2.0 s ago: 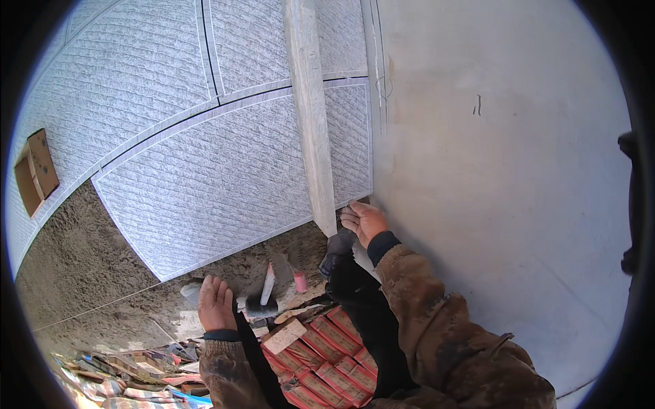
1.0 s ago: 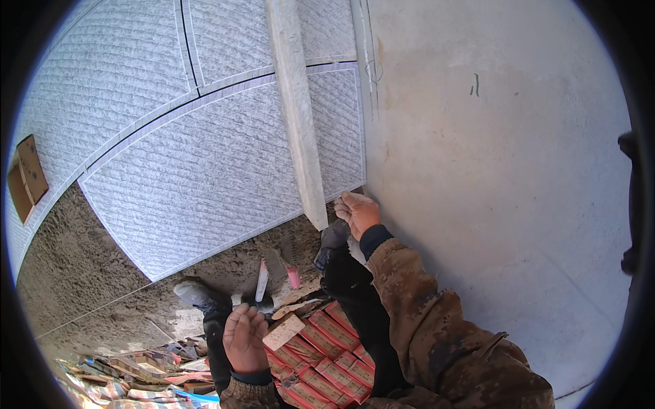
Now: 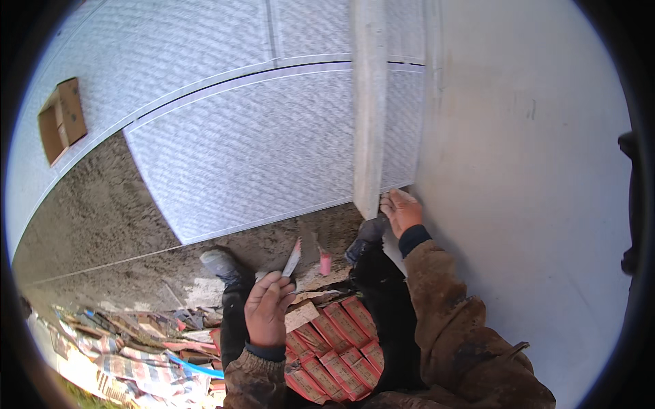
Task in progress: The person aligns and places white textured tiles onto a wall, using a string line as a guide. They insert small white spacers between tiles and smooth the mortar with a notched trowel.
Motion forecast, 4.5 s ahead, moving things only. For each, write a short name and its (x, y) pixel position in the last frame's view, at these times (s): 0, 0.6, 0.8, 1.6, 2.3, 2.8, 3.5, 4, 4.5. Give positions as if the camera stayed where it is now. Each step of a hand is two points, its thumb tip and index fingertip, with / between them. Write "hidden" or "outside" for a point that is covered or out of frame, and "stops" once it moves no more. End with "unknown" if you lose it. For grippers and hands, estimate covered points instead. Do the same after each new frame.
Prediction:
notched trowel with pink handle: (320, 256) (320, 256) (320, 256) (320, 256) (316, 253) (337, 308) outside outside outside
left hand: (272, 286)/(277, 274) (277, 284)/(284, 272) (277, 284)/(284, 272) (274, 287)/(281, 275) (267, 289)/(274, 276) (262, 335)/(262, 324) (261, 396)/(255, 386) (256, 407)/(260, 402) outside
right hand: (394, 190)/(389, 192) (400, 186)/(396, 185) (400, 185)/(396, 184) (399, 185)/(394, 186) (319, 255)/(327, 247) (339, 289)/(345, 294) (328, 403)/(349, 398) outside outside

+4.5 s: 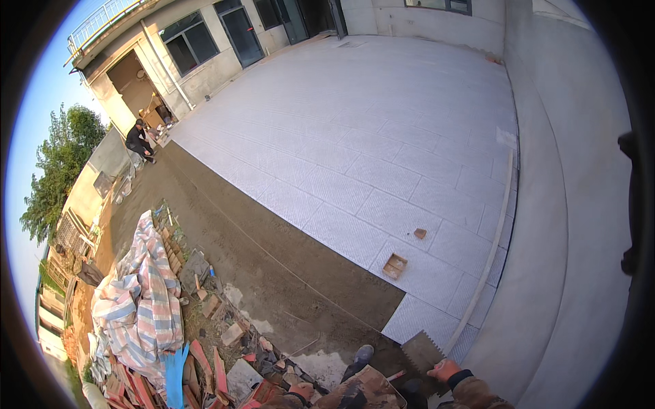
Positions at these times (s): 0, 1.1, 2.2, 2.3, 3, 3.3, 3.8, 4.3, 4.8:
notched trowel with pink handle: (428, 361) (410, 363) (353, 342) (353, 341) (365, 366) (358, 375) (316, 346) (323, 335) (310, 294)
left hand: (311, 382)/(313, 386) (262, 371)/(266, 373) (247, 343)/(250, 345) (246, 342)/(249, 343) (259, 325)/(260, 325) (254, 323)/(256, 323) (234, 305)/(237, 308) (240, 317)/(241, 317) (240, 325)/(242, 322)
right hand: (429, 373)/(438, 374) (424, 380)/(432, 380) (367, 376)/(374, 379) (366, 375)/(372, 378) (364, 388)/(370, 392) (357, 396)/(362, 400) (321, 376)/(325, 382) (323, 361)/(327, 367) (314, 323)/(317, 326)

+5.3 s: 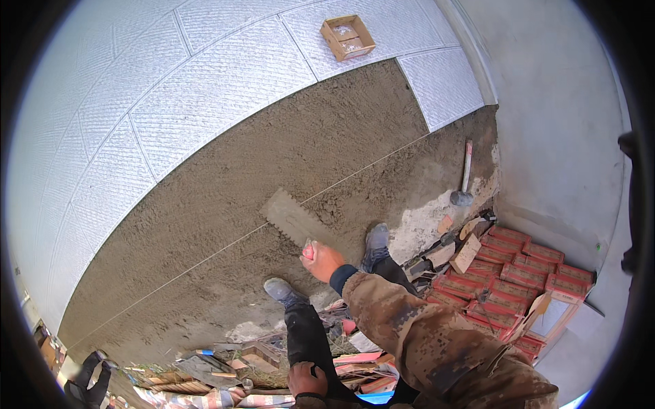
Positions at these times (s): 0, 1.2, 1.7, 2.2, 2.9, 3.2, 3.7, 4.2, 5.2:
notched trowel with pink handle: (300, 229) (368, 187) (377, 183) (356, 219) (281, 263) (292, 221) (241, 266) (241, 281) (265, 277)
right hand: (302, 257)/(312, 250) (374, 201)/(375, 197) (381, 200)/(383, 196) (373, 229)/(375, 227) (302, 271)/(305, 266) (304, 246)/(309, 245) (261, 278)/(267, 272) (264, 285)/(266, 280) (285, 277)/(287, 272)

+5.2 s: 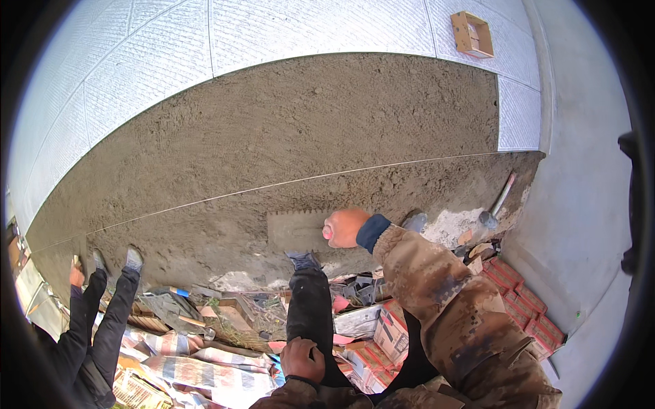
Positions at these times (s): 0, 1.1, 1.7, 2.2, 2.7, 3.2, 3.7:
notched trowel with pink handle: (305, 230) (396, 189) (437, 186) (453, 188) (462, 195) (469, 196) (452, 203)
left hand: (315, 350)/(314, 345) (315, 346)/(315, 341) (317, 344)/(317, 341) (323, 342)/(322, 339) stops
right hand: (330, 236)/(332, 231) (399, 214)/(408, 211) (426, 205)/(431, 208) (442, 206)/(447, 212) (448, 207)/(451, 214) (455, 206)/(458, 212) (440, 221)/(443, 225)

